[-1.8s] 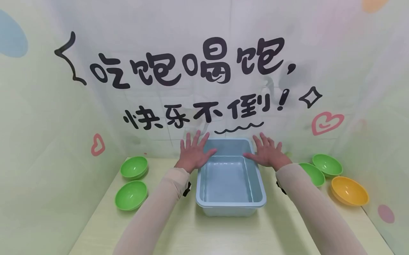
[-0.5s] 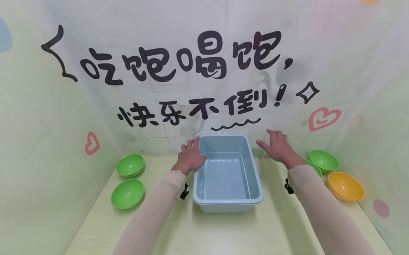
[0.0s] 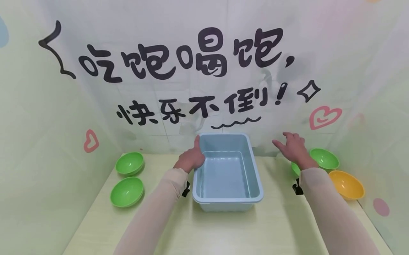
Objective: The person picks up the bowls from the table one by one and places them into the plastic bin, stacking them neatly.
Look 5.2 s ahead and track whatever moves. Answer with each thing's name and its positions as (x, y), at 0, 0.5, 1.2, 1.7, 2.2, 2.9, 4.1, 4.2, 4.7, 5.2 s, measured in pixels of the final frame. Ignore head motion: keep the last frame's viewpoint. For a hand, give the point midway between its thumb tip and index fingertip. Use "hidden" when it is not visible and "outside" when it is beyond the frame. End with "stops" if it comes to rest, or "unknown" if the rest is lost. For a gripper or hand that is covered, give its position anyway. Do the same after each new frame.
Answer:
green plastic bowl: (303, 170) (303, 170) (303, 170) (302, 169) (302, 170) (298, 170) (288, 163) (287, 162) (281, 152) (266, 142)
right hand: (273, 137) (287, 144) (291, 160) (294, 164) (293, 165) (290, 165) (281, 161) (281, 159) (275, 149) (261, 138)

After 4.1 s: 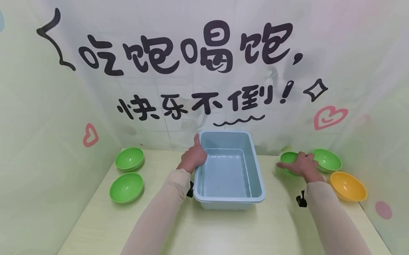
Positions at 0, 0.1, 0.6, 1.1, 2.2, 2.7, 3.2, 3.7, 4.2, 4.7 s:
green plastic bowl: (293, 164) (292, 162) (287, 152) (273, 142) (240, 131) (229, 134) (225, 140) (225, 144) (227, 148) (225, 153)
right hand: (284, 160) (284, 159) (278, 148) (264, 137) (232, 127) (221, 130) (217, 136) (217, 140) (219, 144) (216, 151)

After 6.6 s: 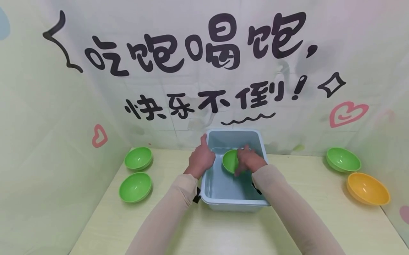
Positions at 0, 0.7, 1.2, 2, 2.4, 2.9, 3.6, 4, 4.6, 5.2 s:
right hand: (232, 164) (233, 160) (229, 150) (226, 138) (232, 133) (246, 130) (264, 133) (273, 136) (297, 142) (320, 149)

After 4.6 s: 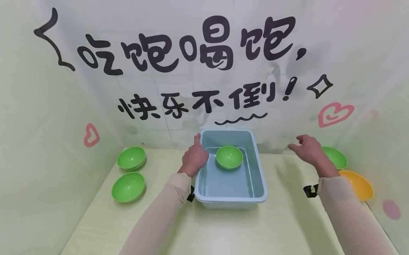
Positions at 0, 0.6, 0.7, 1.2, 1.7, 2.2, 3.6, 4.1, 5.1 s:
orange plastic bowl: (355, 186) (355, 186) (355, 186) (355, 186) (355, 186) (355, 186) (344, 186) (342, 186) (344, 176)
right hand: (288, 141) (310, 148) (313, 149) (327, 159) (342, 167) (345, 175) (335, 180) (334, 180) (339, 170)

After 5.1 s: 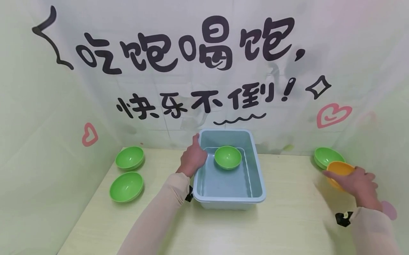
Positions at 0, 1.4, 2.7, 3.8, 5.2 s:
orange plastic bowl: (342, 176) (322, 148) (290, 130) (256, 130) (231, 136)
right hand: (337, 171) (315, 141) (282, 126) (248, 128) (224, 134)

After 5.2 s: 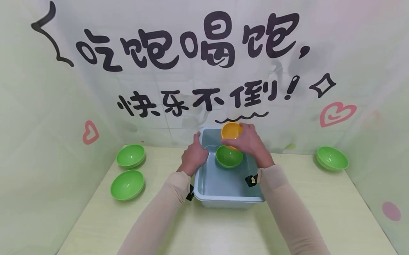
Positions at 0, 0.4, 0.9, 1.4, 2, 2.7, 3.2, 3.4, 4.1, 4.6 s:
orange plastic bowl: (233, 135) (230, 139) (226, 145) (227, 149) (228, 151) (231, 158) (233, 154) stops
right hand: (226, 132) (223, 136) (219, 140) (220, 146) (220, 151) (222, 155) (226, 155) (226, 155) (221, 143) (219, 132)

